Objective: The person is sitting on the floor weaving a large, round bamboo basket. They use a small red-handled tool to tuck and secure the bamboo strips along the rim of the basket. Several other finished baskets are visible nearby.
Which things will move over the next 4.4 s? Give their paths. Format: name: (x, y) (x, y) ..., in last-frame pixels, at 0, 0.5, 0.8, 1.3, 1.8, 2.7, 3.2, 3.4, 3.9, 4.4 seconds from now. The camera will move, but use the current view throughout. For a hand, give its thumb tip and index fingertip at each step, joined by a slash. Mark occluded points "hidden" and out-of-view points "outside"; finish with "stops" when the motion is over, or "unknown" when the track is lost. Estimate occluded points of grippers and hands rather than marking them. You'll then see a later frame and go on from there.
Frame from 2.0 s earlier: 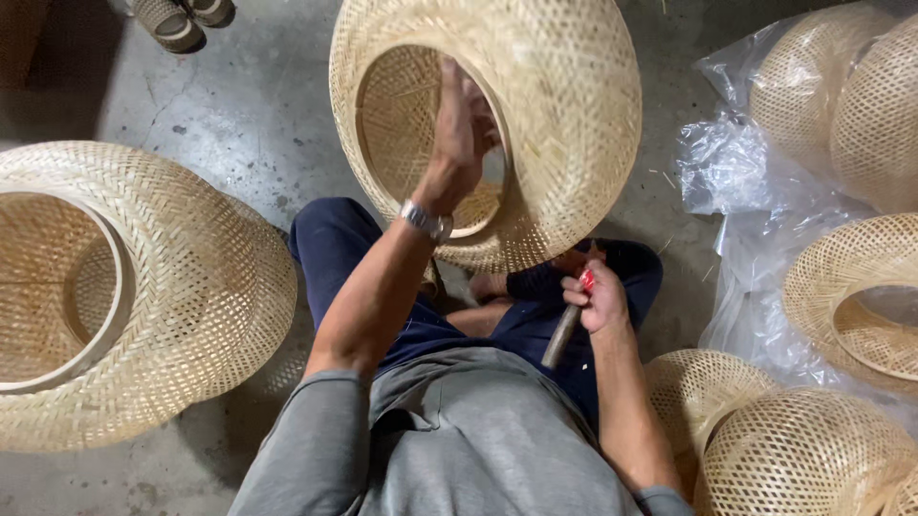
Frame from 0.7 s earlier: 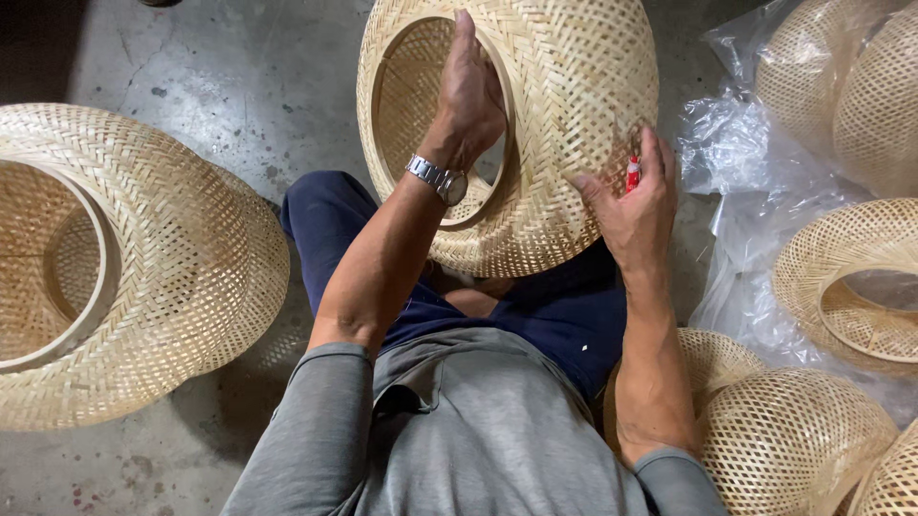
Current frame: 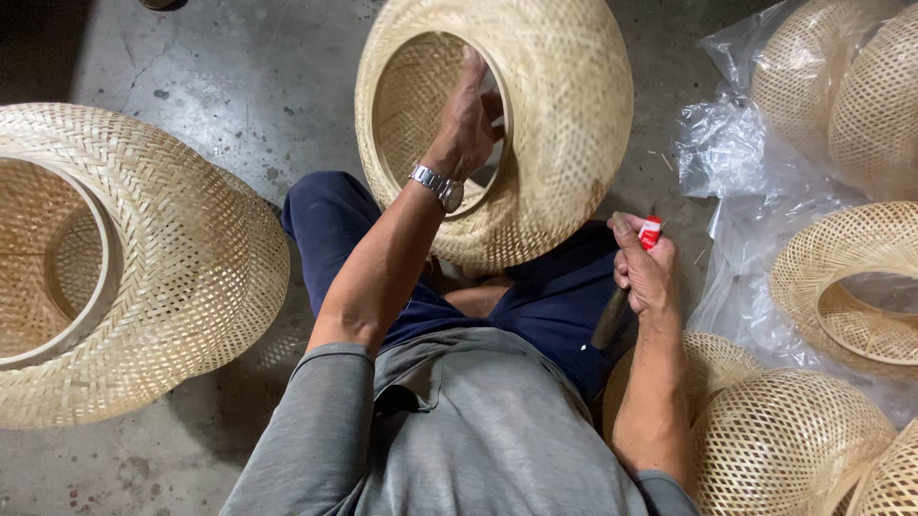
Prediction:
round woven bamboo basket: (495, 120) (512, 97) (500, 91) (498, 133) (492, 134) (516, 88) (486, 68) (478, 79) (443, 73) (480, 69)
small knife tool with red piece: (634, 265) (599, 286) (580, 294) (586, 302) (614, 300) (597, 295) (597, 293) (595, 295) (597, 290) (601, 279)
left hand: (468, 58)/(499, 68) (491, 73)/(513, 102) (473, 47)/(503, 62) (475, 72)/(482, 105) (465, 76)/(483, 83) (428, 49)/(490, 66) (432, 59)/(470, 94) (406, 44)/(451, 66) (428, 65)/(449, 100) (496, 112)/(489, 106)
right hand: (621, 222)/(617, 217) (636, 235)/(592, 233) (604, 239)/(570, 246) (607, 251)/(575, 254) (642, 253)/(605, 251) (621, 245)/(592, 248) (620, 243)/(593, 245) (617, 246)/(589, 247) (617, 241)/(591, 242) (619, 225)/(593, 230)

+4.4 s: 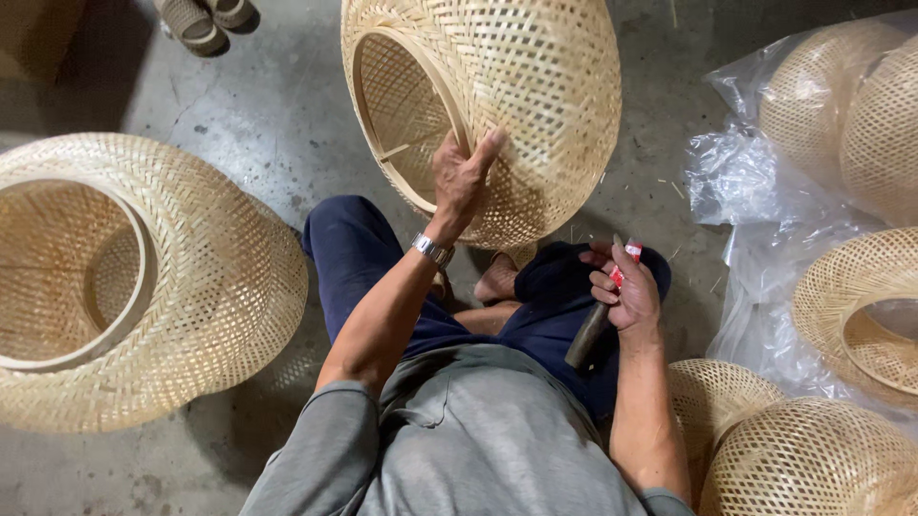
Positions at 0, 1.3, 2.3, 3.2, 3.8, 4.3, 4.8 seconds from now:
round woven bamboo basket: (482, 95) (512, 76) (550, 102) (495, 113) (492, 128) (525, 150) (539, 135)
small knife tool with red piece: (607, 298) (540, 273) (638, 260) (612, 190) (582, 190) (604, 226) (608, 222)
left hand: (497, 134)/(492, 129) (477, 69)/(498, 86) (387, 104)/(433, 79) (400, 103)/(425, 104) (391, 158)/(424, 166) (414, 78)/(463, 109) (419, 137)/(436, 175)
right hand: (624, 244)/(598, 249) (563, 215)/(538, 231) (721, 159)/(673, 129) (622, 134)/(594, 145) (578, 130)/(572, 156) (591, 209)/(588, 212) (627, 145)/(595, 161)

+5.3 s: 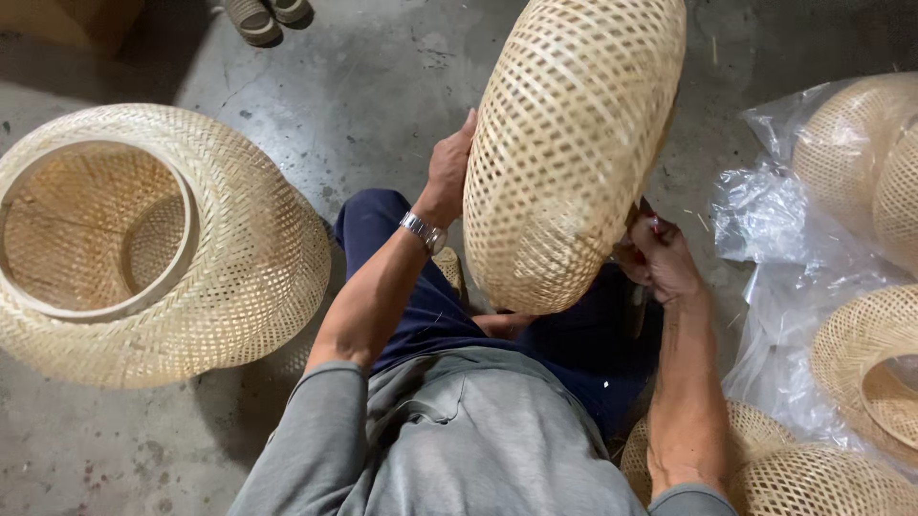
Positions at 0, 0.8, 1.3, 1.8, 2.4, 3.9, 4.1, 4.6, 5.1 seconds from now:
round woven bamboo basket: (571, 149) (555, 111) (559, 125) (571, 104) (536, 128) (536, 125) (551, 125) (579, 108) (539, 136)
small knife tool with red piece: (644, 255) (683, 176) (623, 251) (676, 161) (633, 230) (649, 213) (641, 238) (689, 156) (630, 219)
left hand: (466, 113)/(500, 131) (422, 160)/(477, 149) (455, 68)/(485, 88) (442, 119)/(453, 162) (429, 91)/(473, 100) (422, 84)/(479, 95) (442, 91)/(479, 109) (434, 131)/(455, 165) (431, 89)/(472, 94)
right hand: (638, 214)/(621, 227) (657, 164)/(646, 163) (652, 210)/(621, 219) (674, 130)/(651, 148) (627, 205)/(606, 209) (634, 182)/(626, 205) (662, 191)/(627, 205) (678, 145)/(642, 142) (636, 200)/(603, 205)

